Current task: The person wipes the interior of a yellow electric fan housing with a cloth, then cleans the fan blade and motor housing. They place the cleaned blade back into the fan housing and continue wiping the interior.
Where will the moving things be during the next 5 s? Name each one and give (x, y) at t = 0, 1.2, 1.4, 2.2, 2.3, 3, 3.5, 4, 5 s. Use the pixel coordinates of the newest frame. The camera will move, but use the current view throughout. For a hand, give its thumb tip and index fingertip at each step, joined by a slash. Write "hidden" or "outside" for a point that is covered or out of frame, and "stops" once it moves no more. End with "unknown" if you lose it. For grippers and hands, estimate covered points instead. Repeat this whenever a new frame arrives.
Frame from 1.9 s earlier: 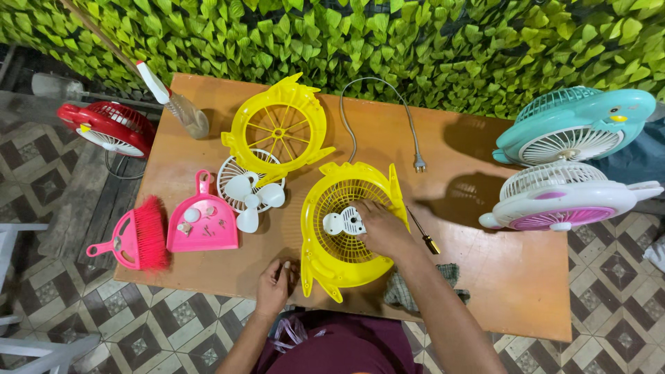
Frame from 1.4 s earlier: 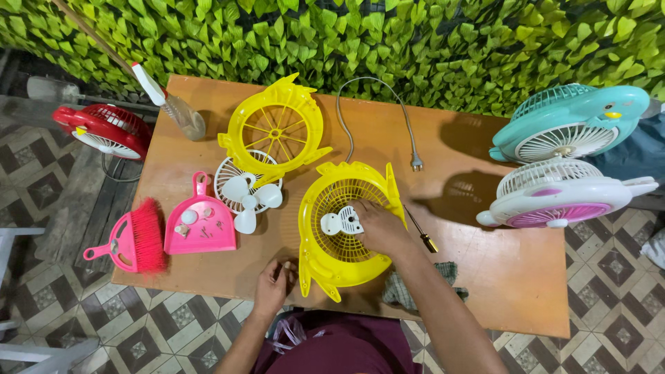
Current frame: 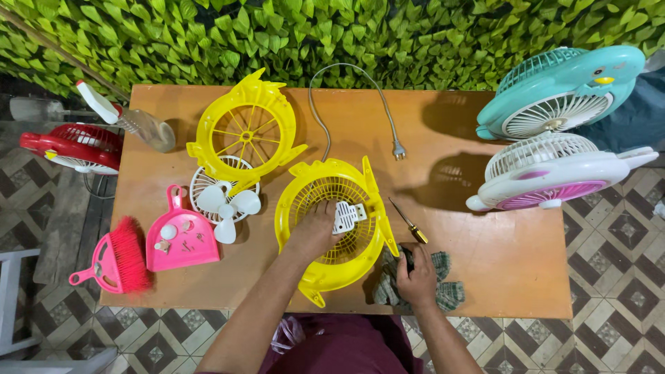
left hand: (342, 234)/(333, 201) (187, 259)/(185, 254) (175, 261)/(172, 256) (182, 247)/(182, 253) (182, 246)/(180, 254) (327, 255)/(325, 247) (306, 248)/(303, 244) (250, 260)/(249, 258) (187, 264)/(187, 263)
right hand: (403, 255)/(404, 246) (429, 241)/(435, 234) (428, 242)/(434, 236) (426, 245)/(430, 237) (426, 244)/(431, 236) (333, 251)/(331, 243) (340, 208)/(340, 204) (330, 213)/(334, 211) (333, 212)/(334, 208)

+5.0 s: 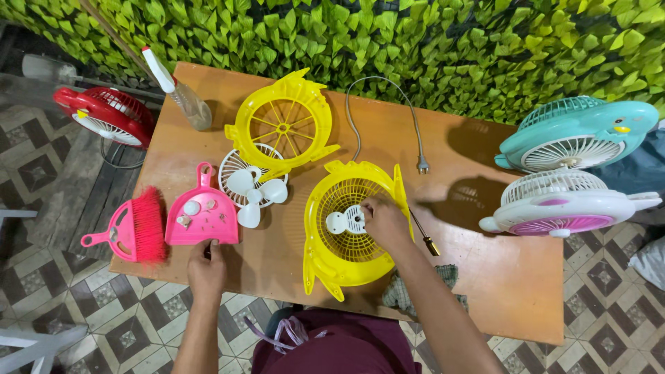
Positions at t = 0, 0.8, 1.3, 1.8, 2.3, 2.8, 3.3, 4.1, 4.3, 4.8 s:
left hand: (215, 240)/(213, 239) (195, 225)/(185, 223) (199, 223)/(194, 221) (353, 247)/(352, 242) (372, 245)/(377, 233) (274, 259)/(276, 252) (272, 270)/(276, 262) (227, 255)/(228, 249) (197, 244)/(191, 239) (203, 226)/(197, 229)
right hand: (364, 210)/(365, 206) (396, 234)/(398, 230) (398, 235)/(401, 232) (375, 248)/(373, 243) (378, 238)/(378, 239) (370, 232)/(374, 230) (369, 230)/(373, 230) (370, 248)/(368, 235) (368, 251)/(366, 231) (398, 250)/(399, 239)

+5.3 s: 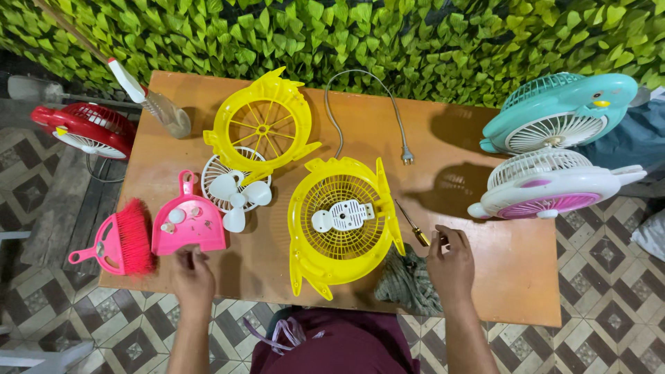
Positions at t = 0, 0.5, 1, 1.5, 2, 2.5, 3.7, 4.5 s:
screwdriver with yellow and black handle: (417, 231) (422, 231) (411, 224) (387, 225) (400, 209) (431, 221) (434, 224) (394, 206)
left hand: (200, 250)/(198, 249) (290, 242)/(293, 237) (327, 239)/(334, 237) (333, 241)/(341, 238) (362, 225)/(363, 218) (367, 216)/(367, 214) (365, 217)/(363, 207) (303, 236)/(279, 219)
right hand: (436, 237)/(438, 228) (429, 242)/(434, 239) (432, 224)/(429, 217) (402, 223)/(401, 216) (409, 213)/(406, 206) (438, 225)/(437, 218) (443, 227)/(443, 220) (395, 212)/(396, 205)

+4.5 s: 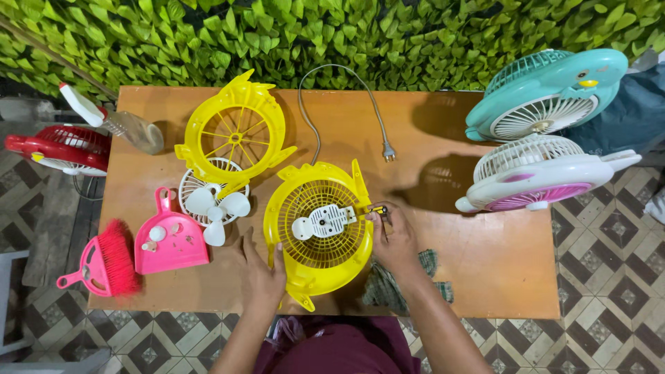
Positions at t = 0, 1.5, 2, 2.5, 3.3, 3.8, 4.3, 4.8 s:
screwdriver with yellow and black handle: (373, 210) (363, 228) (353, 213) hidden hidden hidden (437, 234) (434, 246)
left hand: (282, 246)/(256, 230) (291, 258)/(287, 258) (286, 248)/(281, 252) (287, 248)/(281, 254) (287, 248)/(282, 252) (271, 249)/(269, 246) (184, 254)/(180, 252) (182, 245)/(179, 248)
right hand: (375, 215)/(376, 208) (360, 230)/(367, 224) (348, 213)/(365, 216) (353, 210)/(360, 206) (356, 211)/(362, 202) (348, 213)/(355, 202) (444, 235)/(441, 232) (444, 247)/(440, 243)

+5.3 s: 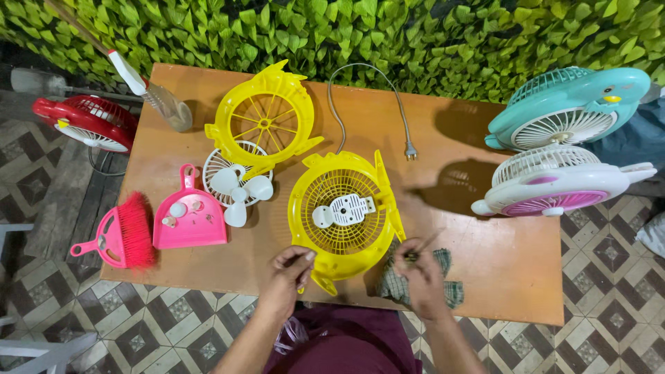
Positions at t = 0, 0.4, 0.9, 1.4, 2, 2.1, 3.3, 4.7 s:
screwdriver with yellow and black handle: (415, 255) (336, 230) (323, 210) (316, 211) (315, 210) (316, 211) (348, 203) hidden
left hand: (310, 255)/(312, 258) (319, 229)/(317, 237) (304, 234)/(309, 224) (306, 234)/(308, 219) (294, 266)/(302, 275) (294, 271)/(309, 276) (298, 271)/(308, 278) (295, 272)/(303, 280)
right hand: (398, 257)/(397, 248) (326, 233)/(327, 226) (328, 214)/(326, 207) (322, 213)/(322, 209) (320, 212)/(324, 209) (321, 213)/(324, 210) (341, 205)/(347, 195) (303, 214)/(316, 204)

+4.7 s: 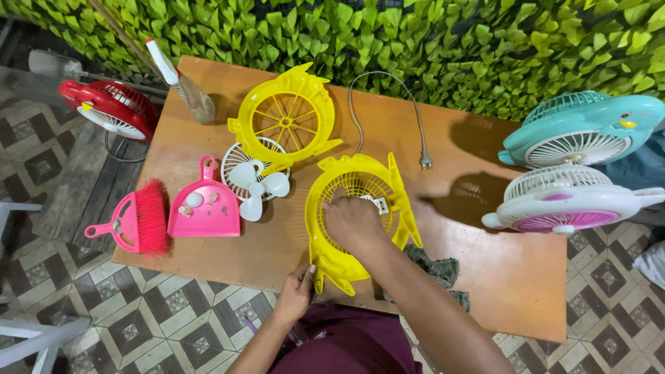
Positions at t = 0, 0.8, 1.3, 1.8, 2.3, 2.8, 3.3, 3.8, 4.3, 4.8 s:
screwdriver with yellow and black handle: hidden hidden hidden hidden hidden (408, 200) (452, 238) (464, 239) (394, 251) (351, 262)
left hand: (313, 267)/(320, 276) (314, 266)/(320, 278) (315, 267)/(321, 276) (316, 266)/(322, 277) (317, 264)/(321, 278) (307, 260)/(315, 266) (215, 214)/(209, 215) (229, 222)/(228, 224) (332, 250)/(338, 243) (336, 253)/(347, 249)
right hand: (329, 209)/(341, 201) (338, 206)/(349, 209) (339, 211)/(344, 205) (347, 209)/(353, 203) (343, 208)/(352, 204) (404, 202)/(407, 196) (461, 236)/(456, 248) (477, 237)/(471, 247) (387, 250)/(392, 242) (357, 263)/(354, 252)

